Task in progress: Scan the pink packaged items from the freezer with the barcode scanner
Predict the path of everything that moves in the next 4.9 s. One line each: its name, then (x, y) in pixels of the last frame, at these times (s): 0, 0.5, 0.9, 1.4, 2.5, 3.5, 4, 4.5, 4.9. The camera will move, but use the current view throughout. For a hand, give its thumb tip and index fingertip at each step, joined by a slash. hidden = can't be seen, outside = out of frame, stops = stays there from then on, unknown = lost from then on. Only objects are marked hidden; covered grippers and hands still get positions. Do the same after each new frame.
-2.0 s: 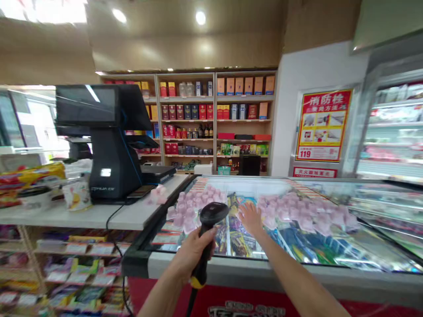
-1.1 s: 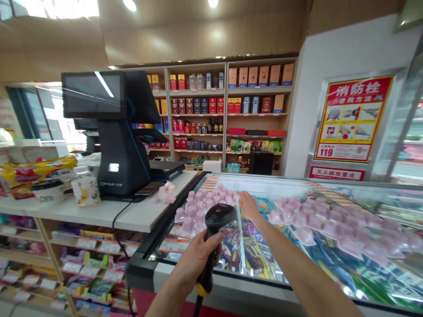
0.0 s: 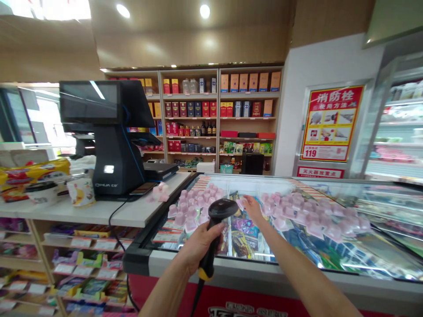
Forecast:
black and yellow barcode scanner: (217, 225) (192, 222) (182, 223) (182, 225) (191, 225) (200, 230) (206, 229) (187, 223) (194, 226)
pink jelly cup: hidden hidden hidden (207, 209) (257, 210) hidden hidden hidden hidden
pink jelly cup: hidden hidden hidden hidden hidden (232, 202) (243, 207) hidden hidden
left hand: (224, 223)/(223, 233) (198, 220)/(197, 229) (190, 221)/(189, 232) (190, 223)/(188, 233) (198, 223)/(197, 232) (207, 231)/(205, 242) (214, 228)/(211, 237) (194, 223)/(192, 233) (200, 225)/(198, 236)
right hand: (244, 200)/(241, 196) (227, 205)/(225, 199) (238, 205)/(234, 203) (205, 208)/(205, 203) (235, 206)/(234, 199) (234, 199)/(231, 200) (247, 205)/(246, 201) (217, 203)/(216, 196) (227, 197)/(224, 195)

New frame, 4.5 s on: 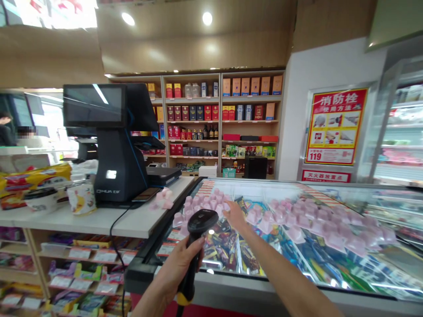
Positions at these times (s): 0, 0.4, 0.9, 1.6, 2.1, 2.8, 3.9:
black and yellow barcode scanner: (198, 237) (206, 240) (218, 246) (203, 237) (200, 231) (227, 237) (209, 227)
pink jelly cup: (225, 208) (232, 208) (243, 214) hidden hidden hidden hidden
pink jelly cup: hidden hidden hidden hidden (222, 206) (246, 209) hidden
left hand: (206, 237)/(204, 248) (214, 240)/(211, 252) (228, 245)/(223, 257) (210, 237)/(209, 247) (207, 231)/(205, 240) (236, 238)/(231, 249) (214, 226)/(212, 238)
right hand: (225, 211)/(224, 203) (236, 204)/(232, 203) (243, 212)/(241, 206) (257, 211)/(252, 206) (223, 207)/(220, 202) (249, 204)/(245, 201) (237, 198)/(234, 197)

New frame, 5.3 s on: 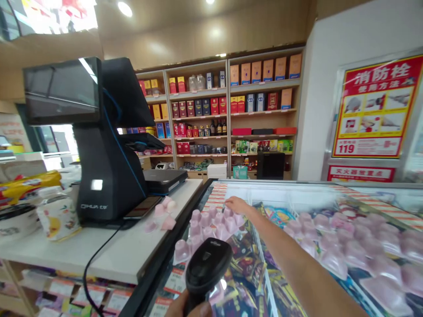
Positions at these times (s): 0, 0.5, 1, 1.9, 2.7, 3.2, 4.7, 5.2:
pink jelly cup: (228, 210) (264, 214) (297, 245) hidden hidden hidden hidden hidden
pink jelly cup: hidden hidden hidden (288, 251) (304, 244) (310, 251) hidden hidden
right hand: (228, 205)/(225, 206) (264, 215)/(258, 208) (302, 243)/(300, 239) (286, 256)/(280, 240) (314, 238)/(313, 240) (317, 261)/(311, 243) (309, 238)/(302, 235) (307, 264)/(295, 248)

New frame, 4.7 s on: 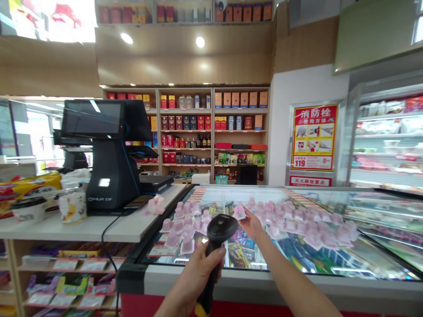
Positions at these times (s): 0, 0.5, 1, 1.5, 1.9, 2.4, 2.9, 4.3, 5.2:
black and yellow barcode scanner: (217, 244) (209, 244) (183, 244) (201, 244) (212, 244) (181, 239) (178, 238) (195, 238) (184, 239)
left hand: (226, 246)/(223, 254) (217, 243)/(213, 253) (190, 243)/(188, 254) (208, 244)/(205, 255) (220, 244)/(216, 254) (191, 239)/(189, 247) (186, 238)/(184, 248) (204, 237)/(200, 249) (191, 239)/(190, 251)
right hand: (243, 209)/(240, 209) (242, 225)/(238, 218) (212, 227)/(211, 217) (229, 213)/(227, 215) (238, 213)/(235, 211) (235, 222)/(230, 219) (216, 217)/(212, 207) (230, 220)/(228, 214) (217, 214)/(216, 212)

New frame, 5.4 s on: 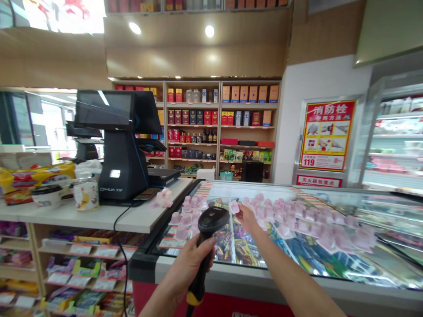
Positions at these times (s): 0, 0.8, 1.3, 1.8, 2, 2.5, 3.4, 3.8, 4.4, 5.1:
black and yellow barcode scanner: (209, 236) (227, 240) (215, 235) (187, 235) (188, 239) (220, 249) (181, 237) (176, 241) (215, 240) (243, 217)
pink jelly cup: (235, 207) (249, 212) hidden hidden hidden hidden hidden hidden hidden hidden
pink jelly cup: hidden hidden hidden (198, 237) (207, 227) (242, 215) hidden hidden hidden hidden
pink jelly cup: hidden hidden hidden hidden hidden hidden hidden (200, 223) (239, 214) hidden
left hand: (217, 236)/(213, 248) (237, 242)/(231, 253) (225, 235)/(221, 244) (196, 233)/(195, 242) (197, 238)/(195, 247) (229, 250)/(224, 259) (191, 237)/(188, 246) (186, 241)/(183, 251) (225, 243)/(221, 253) (248, 219)/(247, 218)
right hand: (238, 204)/(236, 207) (254, 207)/(252, 210) (250, 223)/(247, 215) (195, 243)/(194, 230) (209, 227)/(208, 223) (246, 210)/(244, 215) (227, 218)/(226, 210) (201, 227)/(200, 218) (243, 210)/(239, 211) (254, 216)/(246, 216)

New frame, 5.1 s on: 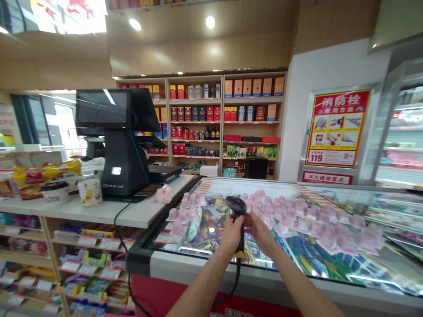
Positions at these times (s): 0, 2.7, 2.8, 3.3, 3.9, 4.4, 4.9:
black and yellow barcode scanner: (238, 215) (245, 217) (244, 221) (245, 220) (261, 209) (250, 204) (229, 219)
pink jelly cup: hidden hidden (208, 205) (213, 201) (229, 210) (229, 210) hidden
right hand: (249, 215)/(241, 214) (242, 217)/(242, 227) (243, 219)/(242, 232) (244, 220)/(243, 233) (257, 207)/(257, 216) (245, 202)/(246, 210) (226, 218)/(226, 228)

